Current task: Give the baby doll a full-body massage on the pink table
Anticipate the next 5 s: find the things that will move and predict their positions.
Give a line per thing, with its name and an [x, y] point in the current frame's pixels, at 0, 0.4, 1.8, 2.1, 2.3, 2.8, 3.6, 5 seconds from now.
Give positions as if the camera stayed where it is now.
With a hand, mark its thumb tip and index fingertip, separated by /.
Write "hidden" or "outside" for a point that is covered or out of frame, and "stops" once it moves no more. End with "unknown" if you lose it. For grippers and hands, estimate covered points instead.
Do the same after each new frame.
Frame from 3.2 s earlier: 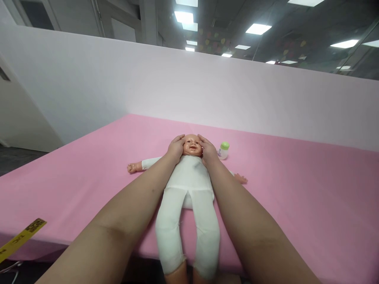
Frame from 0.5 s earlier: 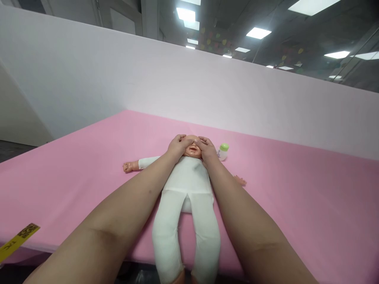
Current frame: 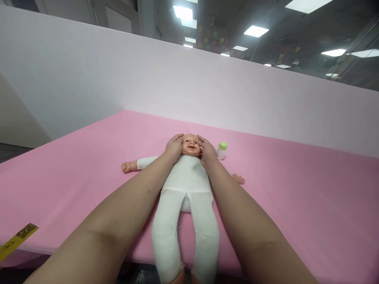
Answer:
right hand: [198, 141]/[198, 136] [195, 141]/[198, 137] [190, 151]/[200, 134] [194, 146]/[198, 135] [196, 142]/[197, 135] [189, 147]/[196, 135] [197, 141]/[197, 135] [198, 140]/[196, 136]

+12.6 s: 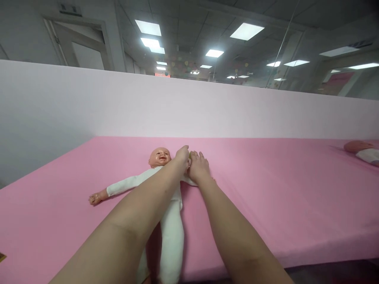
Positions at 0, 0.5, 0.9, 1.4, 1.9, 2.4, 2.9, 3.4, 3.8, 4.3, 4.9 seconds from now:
left hand: [189, 143]/[192, 149] [149, 153]/[158, 155] [141, 160]/[156, 160] [134, 158]/[154, 159] [137, 158]/[155, 159] [132, 158]/[157, 159] [117, 156]/[142, 156] [137, 160]/[157, 160] [124, 157]/[143, 156] [132, 159]/[157, 160] [121, 157]/[148, 157]
right hand: [189, 166]/[190, 151] [189, 162]/[194, 150] [139, 200]/[144, 167] [119, 236]/[131, 182] [130, 211]/[142, 173] [122, 226]/[134, 176] [131, 222]/[139, 177] [123, 223]/[134, 175] [122, 228]/[129, 184] [126, 217]/[134, 175] [116, 237]/[124, 182]

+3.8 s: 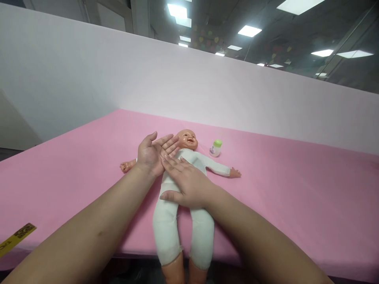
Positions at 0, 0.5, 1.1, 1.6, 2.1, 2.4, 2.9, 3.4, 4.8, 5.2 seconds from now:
left hand: [157, 132]/[172, 135] [165, 136]/[185, 142] [154, 131]/[177, 136] [152, 130]/[174, 135] [163, 133]/[183, 138] [159, 131]/[173, 131] [144, 162]/[144, 156] [130, 167]/[123, 167] [136, 146]/[136, 144] [134, 148]/[134, 144]
right hand: [157, 199]/[160, 159] [159, 190]/[165, 152] [153, 206]/[158, 157] [159, 190]/[164, 155] [156, 190]/[163, 149] [171, 170]/[173, 150] [214, 172]/[212, 161] [235, 177]/[231, 165] [231, 159]/[231, 160] [229, 160]/[229, 159]

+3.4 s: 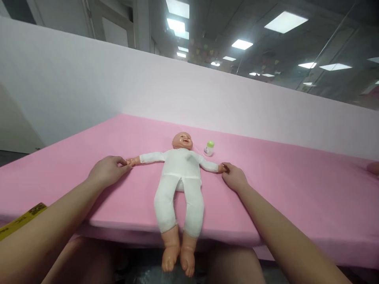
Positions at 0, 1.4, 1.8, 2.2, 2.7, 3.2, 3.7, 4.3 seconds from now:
left hand: [132, 164]/[125, 164] [138, 146]/[137, 144] [136, 148]/[136, 145] [138, 147]/[137, 145] [139, 149]/[138, 146] [142, 147]/[140, 146] [139, 148]/[139, 146] [139, 144]/[139, 146]
right hand: [226, 174]/[222, 164] [221, 158]/[222, 159] [220, 159]/[220, 159] [220, 160]/[220, 160] [220, 159]/[221, 160] [219, 162]/[219, 160] [220, 161]/[220, 158] [218, 159]/[219, 162]

